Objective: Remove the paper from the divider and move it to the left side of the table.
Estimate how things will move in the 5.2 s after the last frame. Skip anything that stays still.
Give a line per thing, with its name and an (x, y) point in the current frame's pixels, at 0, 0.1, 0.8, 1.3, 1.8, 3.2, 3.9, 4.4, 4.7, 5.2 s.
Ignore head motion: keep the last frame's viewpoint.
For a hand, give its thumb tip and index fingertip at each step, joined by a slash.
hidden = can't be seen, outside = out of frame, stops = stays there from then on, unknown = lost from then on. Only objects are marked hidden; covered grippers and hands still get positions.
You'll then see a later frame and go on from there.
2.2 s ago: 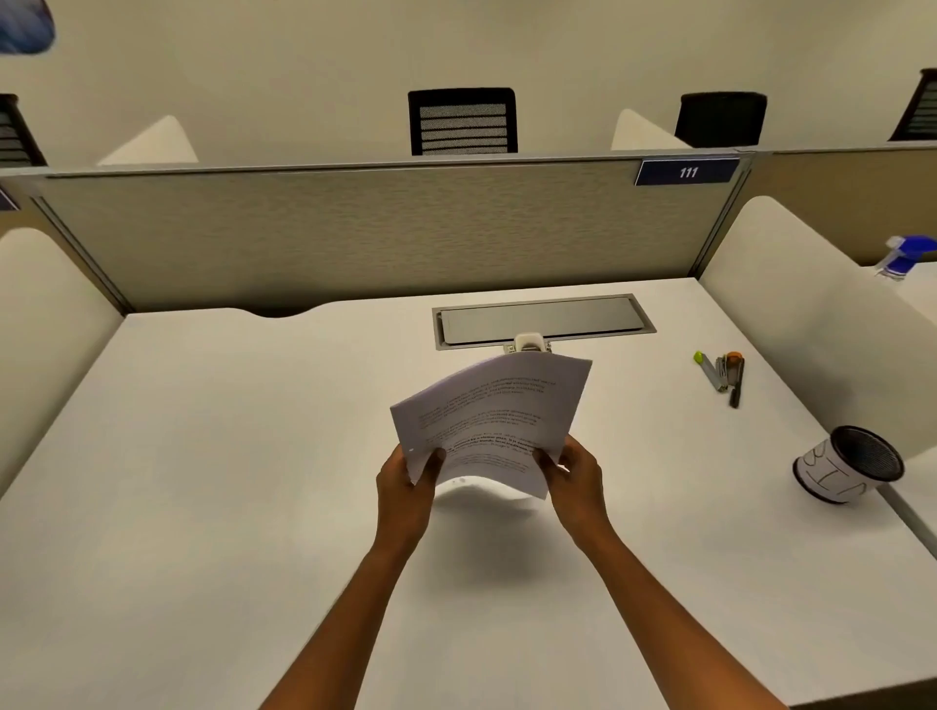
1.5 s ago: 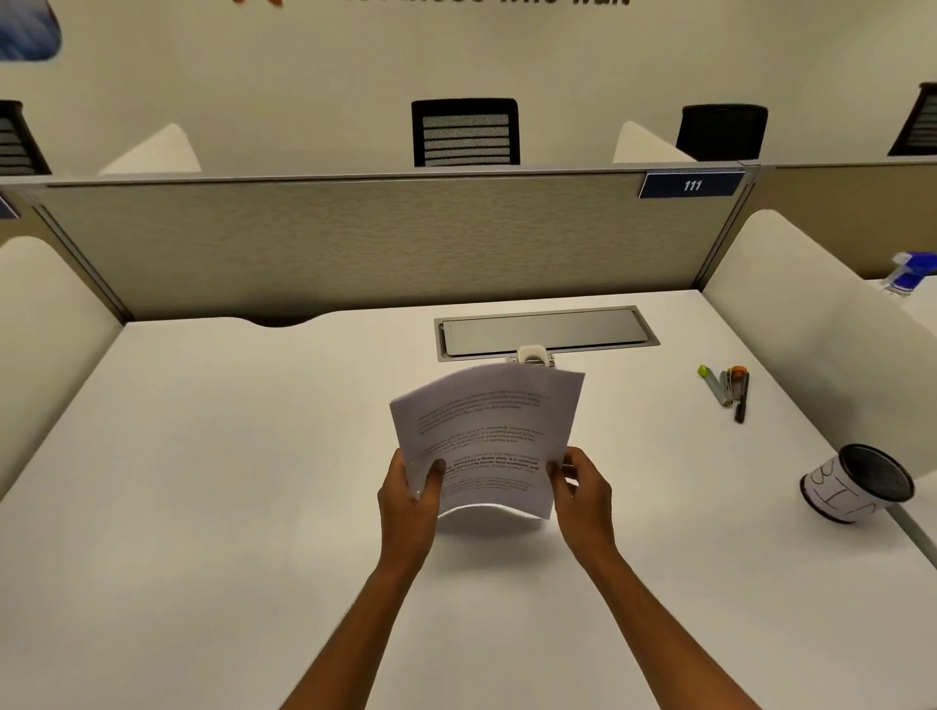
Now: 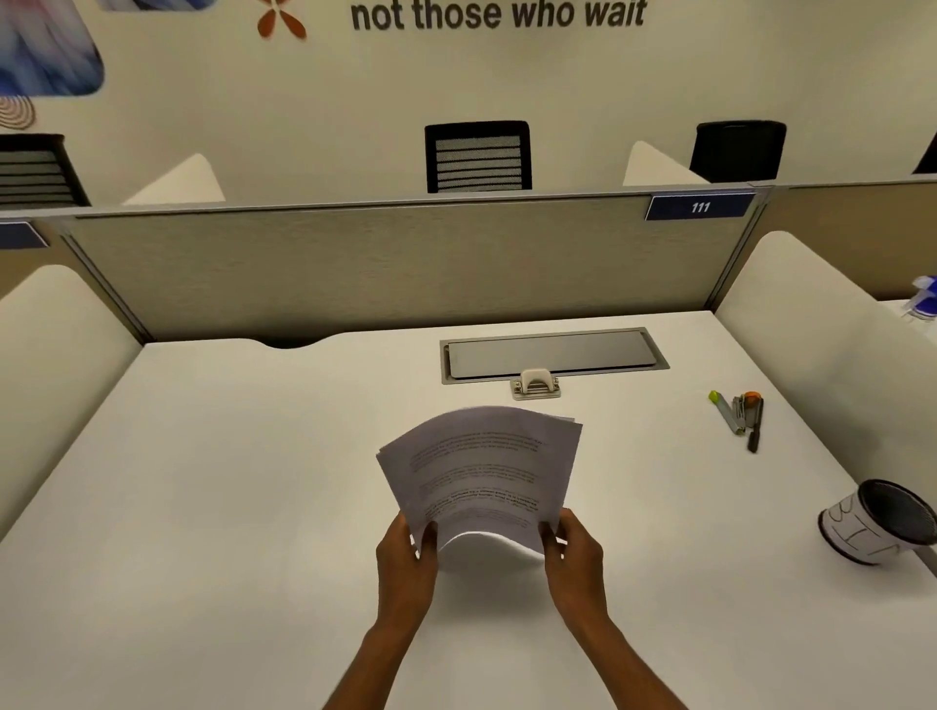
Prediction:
stack of printed paper sheets: (482, 473) (490, 473) (472, 459) (478, 506) (491, 505) (460, 493) (418, 466) (317, 432) (245, 424) (192, 415)
left hand: (434, 524)/(433, 503) (437, 526)/(433, 501) (426, 514)/(435, 508) (442, 551)/(432, 524) (441, 553)/(429, 519) (413, 547)/(416, 541) (360, 526)/(365, 514) (227, 511)/(238, 490) (146, 499)/(158, 481) (93, 468)/(102, 454)
right hand: (544, 528)/(537, 523) (540, 530)/(536, 521) (554, 498)/(548, 500) (549, 540)/(544, 532) (551, 543)/(542, 534) (549, 543)/(544, 519) (493, 518)/(494, 496) (369, 480)/(379, 459) (293, 464)/(302, 444) (233, 440)/(240, 424)

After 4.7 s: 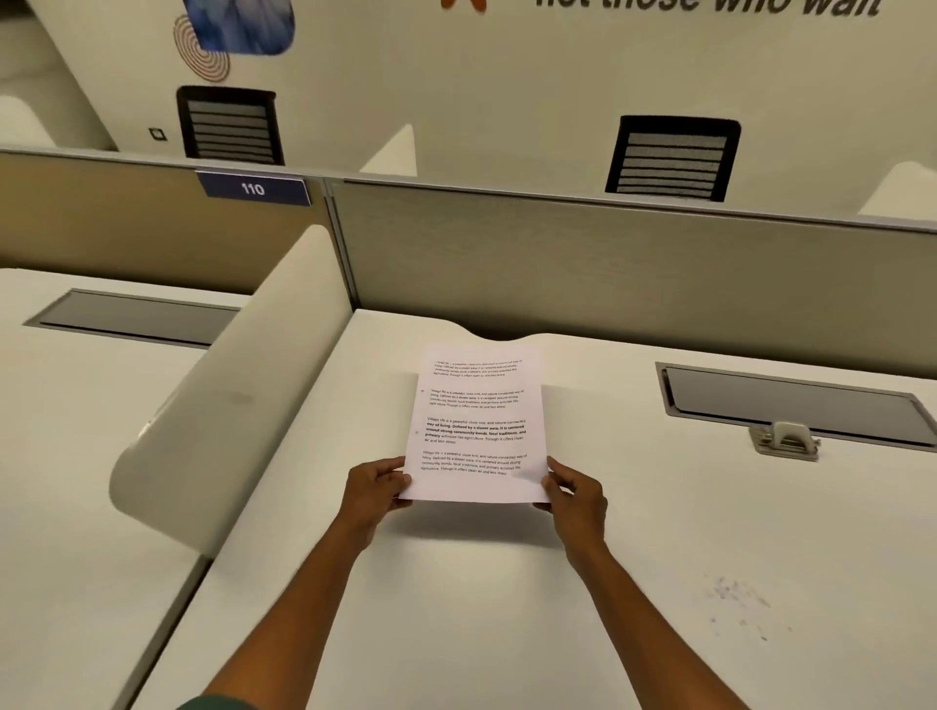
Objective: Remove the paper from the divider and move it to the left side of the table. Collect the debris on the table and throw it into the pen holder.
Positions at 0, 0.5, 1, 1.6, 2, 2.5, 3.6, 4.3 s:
stack of printed paper sheets: (477, 419) (411, 394) (391, 373) (384, 371) stops
left hand: (405, 483)/(410, 464) (340, 433)/(344, 419) (315, 410)/(328, 408) (319, 405)/(314, 396) (413, 396)/(382, 363) (549, 451)/(517, 390) (762, 630)/(682, 558) (787, 673)/(741, 601)
right hand: (549, 481)/(553, 459) (468, 434)/(471, 417) (430, 415)/(425, 417) (428, 408)/(431, 404) (455, 407)/(485, 369) (571, 451)/(614, 405) (853, 637)/(867, 587) (798, 682)/(787, 621)

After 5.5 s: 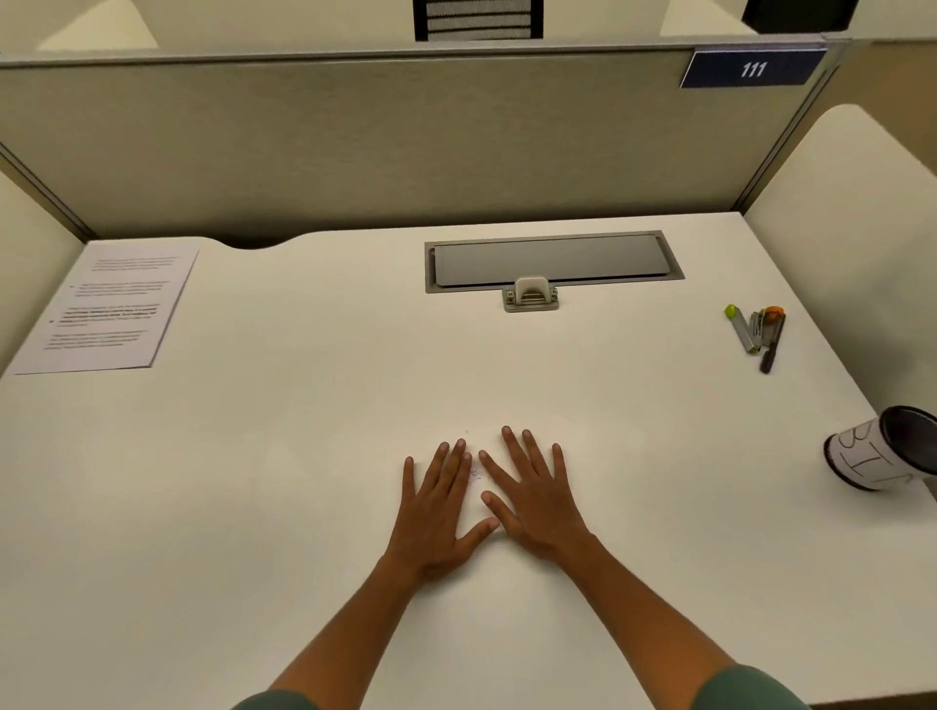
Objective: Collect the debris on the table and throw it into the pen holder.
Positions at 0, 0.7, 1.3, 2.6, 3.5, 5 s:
pile of tiny paper scraps: (476, 470) (479, 476) (480, 489) (480, 489) (486, 488) (476, 489)
left hand: (492, 516)/(465, 453) (491, 490)/(470, 428) (465, 537)/(442, 469) (475, 513)/(461, 460) (452, 499)/(486, 464) (455, 506)/(443, 458)
right hand: (490, 494)/(488, 451) (524, 518)/(548, 472) (506, 518)/(534, 472) (496, 526)/(508, 480) (482, 528)/(483, 481) (492, 494)/(485, 488)

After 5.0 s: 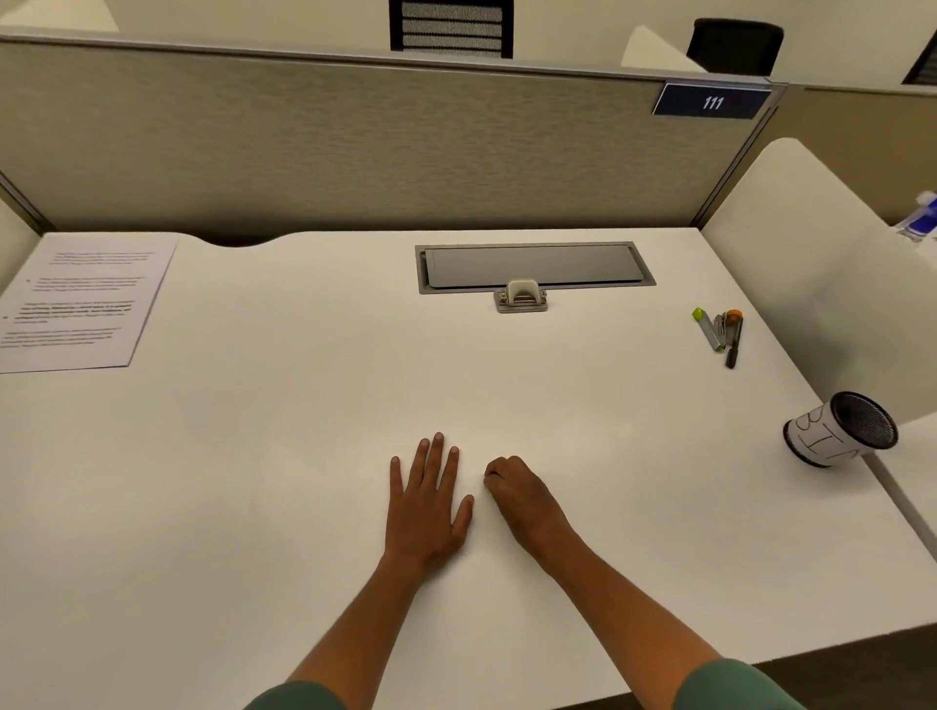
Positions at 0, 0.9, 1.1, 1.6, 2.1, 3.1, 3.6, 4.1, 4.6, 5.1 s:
pile of tiny paper scraps: (488, 477) (508, 470) (529, 447) (661, 389) (897, 363) (872, 415) hidden hidden hidden hidden
left hand: (465, 497)/(450, 450) (456, 482)/(442, 439) (463, 470)/(450, 428) (595, 421)/(581, 374) (762, 412)/(749, 363) (800, 420)/(782, 374) (792, 419)/(772, 374) (781, 415)/(763, 370) (782, 416)/(764, 371) (769, 410)/(744, 361)
right hand: (502, 482)/(493, 478) (506, 472)/(502, 464) (523, 449)/(523, 445) (650, 395)/(645, 390) (878, 374)/(874, 366) (884, 414)/(858, 406) (868, 415)/(848, 398) (872, 411)/(871, 408) (894, 407)/(864, 398) (837, 375)/(874, 341)

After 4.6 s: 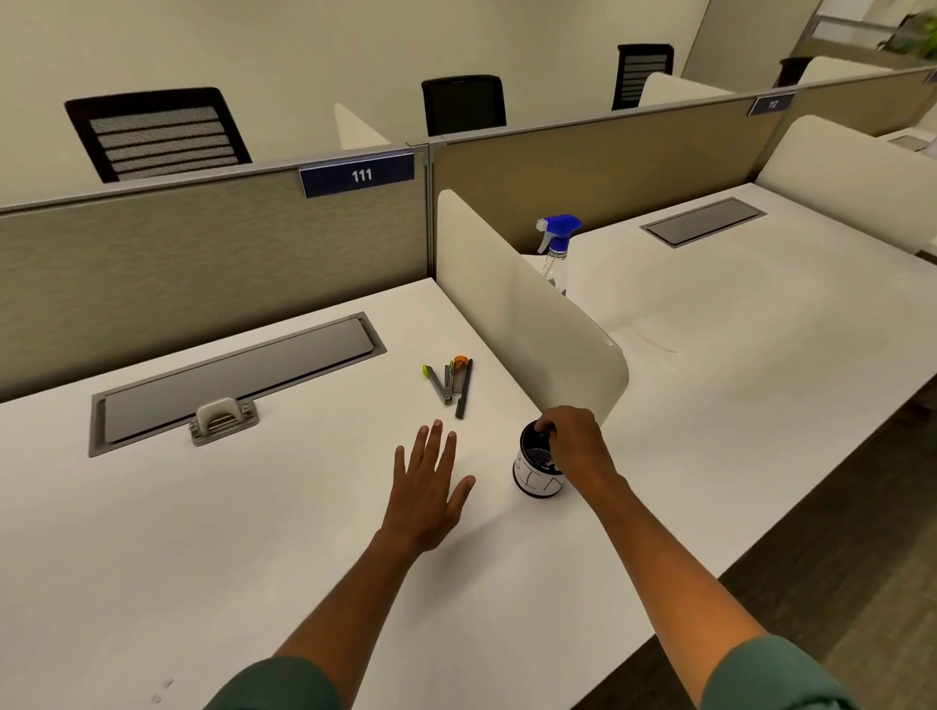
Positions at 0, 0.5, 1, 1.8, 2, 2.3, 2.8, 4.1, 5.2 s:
few tiny paper scraps: (161, 689) (161, 689) (161, 689) (161, 689) (161, 689) (144, 699) (147, 705) (237, 558) (558, 428)
left hand: (468, 476)/(449, 431) (441, 481)/(418, 432) (313, 517)/(280, 463) outside/(54, 659) outside/(63, 693) outside/(67, 693) outside/(62, 691) (160, 628)/(138, 574) (471, 473)/(458, 426)
right hand: (561, 430)/(542, 426) (490, 424)/(513, 378) (340, 471)/(370, 404) (196, 645)/(204, 601) (173, 683)/(178, 664) outside outside/(151, 707) (222, 568)/(232, 559) (558, 434)/(559, 425)

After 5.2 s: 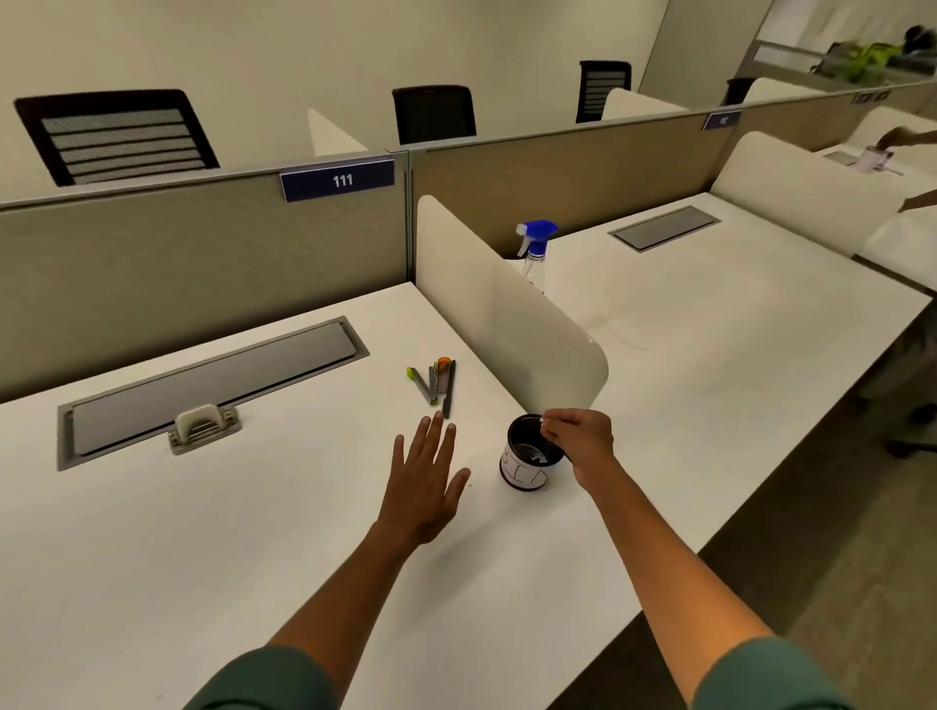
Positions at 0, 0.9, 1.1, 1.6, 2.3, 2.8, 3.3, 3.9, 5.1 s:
left hand: (463, 468)/(448, 424) (440, 466)/(424, 425) (408, 482)/(391, 440) (215, 585)/(187, 541) outside/(31, 699) outside/(34, 700) outside/(32, 699) (104, 691)/(80, 642) (441, 484)/(438, 455)
right hand: (544, 427)/(545, 419) (537, 418)/(529, 411) (480, 429)/(474, 422) (274, 592)/(275, 570) (169, 694)/(174, 676) (146, 698)/(151, 695) (167, 681)/(170, 688) (312, 572)/(305, 572) (546, 428)/(542, 426)

